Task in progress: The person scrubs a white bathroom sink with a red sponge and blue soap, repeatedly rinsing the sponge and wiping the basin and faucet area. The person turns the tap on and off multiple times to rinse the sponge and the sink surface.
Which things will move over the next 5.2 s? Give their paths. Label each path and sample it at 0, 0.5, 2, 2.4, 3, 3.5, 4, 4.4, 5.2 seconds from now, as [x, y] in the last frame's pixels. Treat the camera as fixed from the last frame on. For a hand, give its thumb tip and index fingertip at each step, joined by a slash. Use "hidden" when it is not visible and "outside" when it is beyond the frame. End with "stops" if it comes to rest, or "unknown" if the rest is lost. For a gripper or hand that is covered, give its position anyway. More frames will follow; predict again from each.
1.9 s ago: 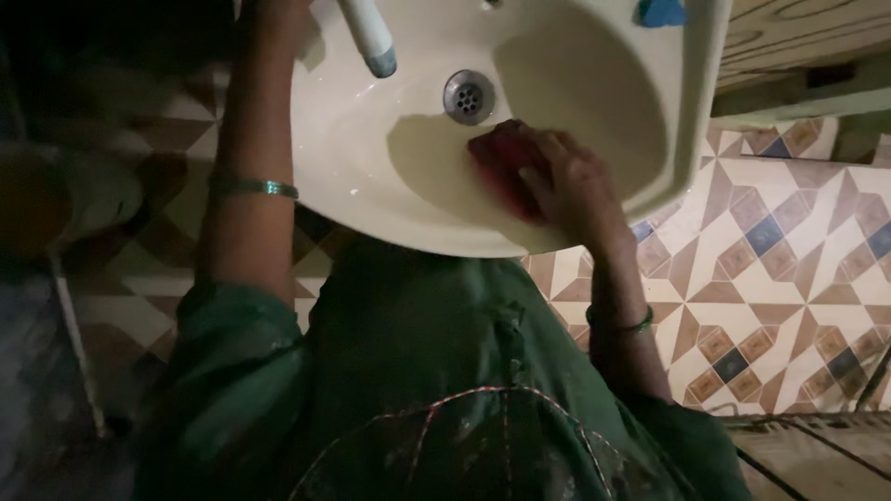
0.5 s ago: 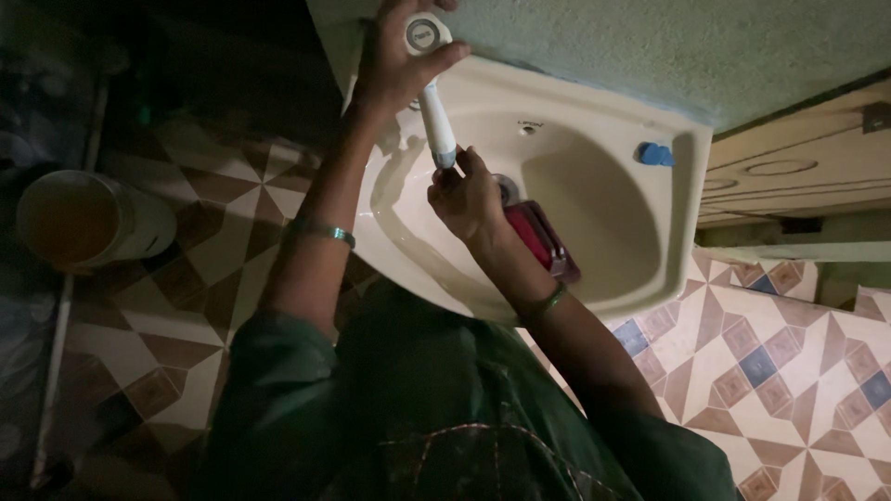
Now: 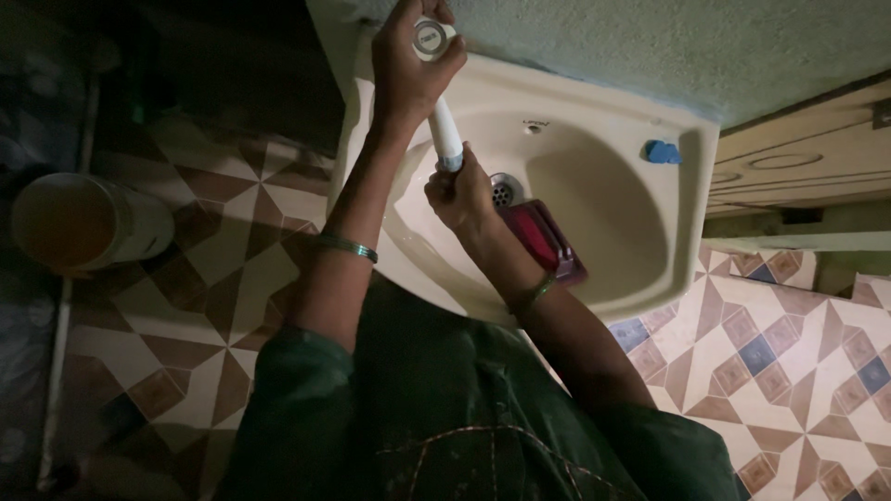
white tap knob: [430, 39] [435, 39] [431, 72] stops
left hand: [459, 42]/[443, 19] [464, 34]/[445, 17] [436, 181]/[437, 161] [457, 197]/[450, 162] [418, 208]/[422, 178] [328, 208]/[332, 179] [320, 209]/[326, 182] [302, 209]/[303, 180] [372, 194]/[373, 170]
right hand: [466, 141]/[447, 162] [454, 150]/[446, 156] [561, 96]/[552, 101] [512, 141]/[497, 141] [522, 113]/[506, 109] [429, 156]/[421, 168] [439, 169]/[437, 174] [367, 241]/[364, 251] [523, 299]/[511, 290]

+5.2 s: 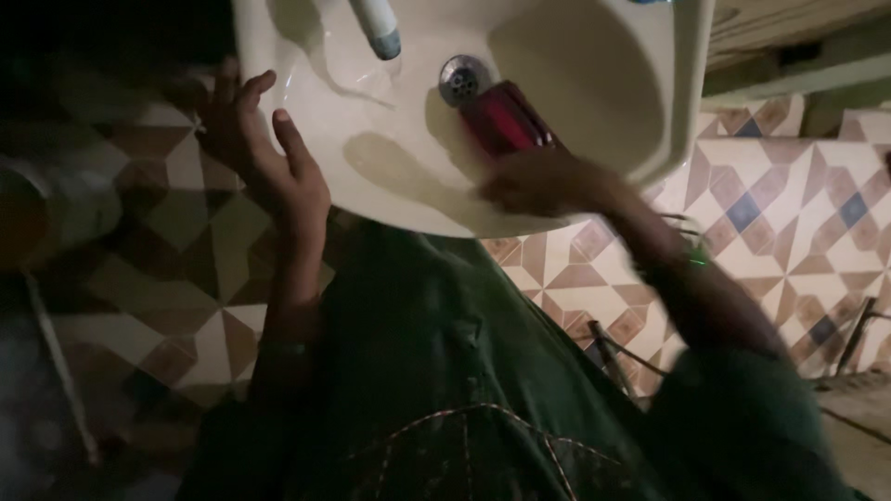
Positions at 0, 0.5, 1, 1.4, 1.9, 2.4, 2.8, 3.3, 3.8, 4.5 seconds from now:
red scrub sponge with handle: [510, 128] [510, 128] [510, 128] [486, 134] [482, 123] [512, 105] [524, 95] [660, 57] [634, 47] [629, 40]
left hand: [276, 113]/[267, 78] [291, 120]/[293, 95] [310, 90]/[304, 62] outside outside outside outside [455, 173]/[463, 161] [456, 183]/[470, 168] [559, 141]/[584, 85]
right hand: [495, 204]/[481, 195] [420, 59]/[399, 65] [534, 71]/[530, 55] [507, 135]/[503, 89] [517, 119]/[513, 83] [551, 107]/[547, 72] [558, 107]/[568, 64] [697, 69]/[709, 45] [656, 52]/[645, 34] [638, 51]/[629, 36]

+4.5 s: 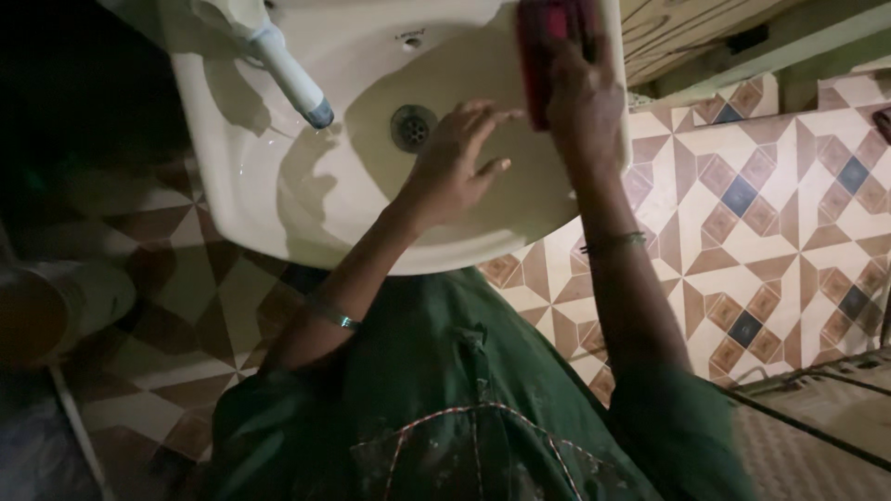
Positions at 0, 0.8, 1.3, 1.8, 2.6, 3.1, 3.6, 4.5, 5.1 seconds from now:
red scrub sponge with handle: [557, 58] [534, 53] [467, 99] [467, 99] [467, 99] [467, 99] [470, 96] [573, 45] [586, 48]
white tap knob: [231, 8] [231, 8] [231, 8] hidden hidden hidden [242, 4] outside outside
left hand: [507, 165]/[515, 112] [542, 134]/[512, 83] [585, 215]/[610, 186] [583, 294]/[602, 214] [563, 245]/[580, 229] unknown
right hand: [567, 66]/[556, 55] [544, 48]/[550, 20] unknown

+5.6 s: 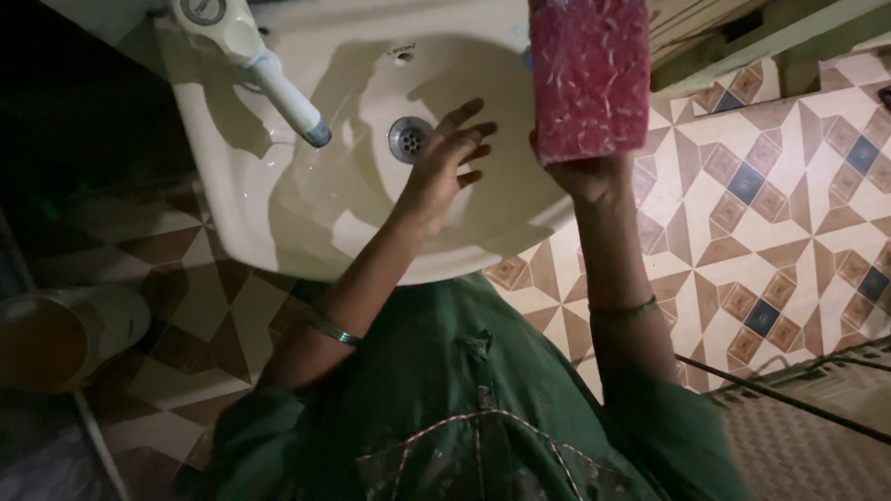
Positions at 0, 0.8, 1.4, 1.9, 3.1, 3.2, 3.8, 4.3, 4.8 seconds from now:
red scrub sponge with handle: [589, 77] [461, 147] [458, 151] [461, 148] [534, 61] [538, 73] [545, 76] [574, 48] [552, 69]
small blue soap piece: [539, 45] [539, 45] [496, 84] [448, 127] hidden hidden hidden [537, 92] [537, 92]
left hand: [477, 135]/[482, 101] [428, 147]/[442, 143] [428, 141]/[451, 151] [436, 137]/[464, 140] [463, 115]/[470, 103] [445, 126]/[455, 113] [456, 145]/[462, 135] [451, 141]/[454, 135] [451, 143]/[453, 137]
right hand: [574, 79]/[564, 48] [547, 83]/[541, 73] [533, 53]/[535, 38] [470, 111]/[460, 78] [554, 40]/[565, 1] [552, 53]/[557, 9] [562, 52]/[563, 12] [593, 17]/outside [560, 48]/[563, 23]

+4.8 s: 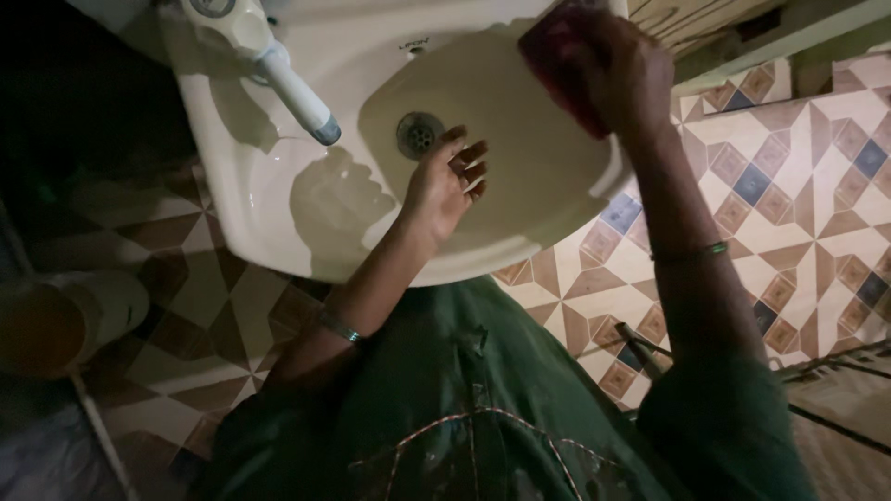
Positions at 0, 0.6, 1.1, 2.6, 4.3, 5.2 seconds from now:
red scrub sponge with handle: [567, 67] [572, 72] [641, 54] [493, 135] [368, 193] [347, 183]
small blue soap piece: [558, 94] [558, 94] [558, 94] hidden [245, 219] [212, 191]
left hand: [461, 142]/[463, 135] [456, 141]/[458, 135] [453, 139]/[455, 131] [454, 138]/[480, 135] [343, 153]/[378, 163] [312, 157]/[339, 149]
right hand: [576, 45]/[580, 19] [585, 44]/[591, 29] [642, 12]/[650, 3] [492, 131]/[469, 117] [269, 39]/[255, 19] unknown

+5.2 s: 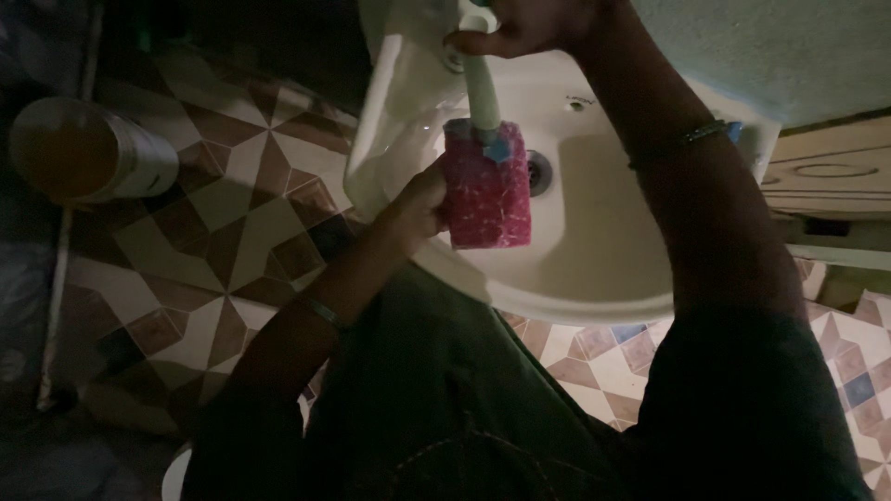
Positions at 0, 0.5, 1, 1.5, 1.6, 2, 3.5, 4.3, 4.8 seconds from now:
red scrub sponge with handle: [487, 185] [492, 192] [500, 212] [509, 205] [501, 206] [492, 196] [495, 177] [505, 191] [515, 198]
small blue soap piece: [497, 149] [508, 158] hidden hidden hidden hidden [498, 144] [516, 158] [524, 176]
left hand: [477, 149]/[495, 153] [489, 152]/[509, 160] [499, 164]/[521, 179] [498, 171]/[516, 181] [505, 159]/[530, 173] [468, 158]/[493, 163] [468, 121]/[508, 134] [493, 145]/[522, 156] [506, 152]/[524, 142]

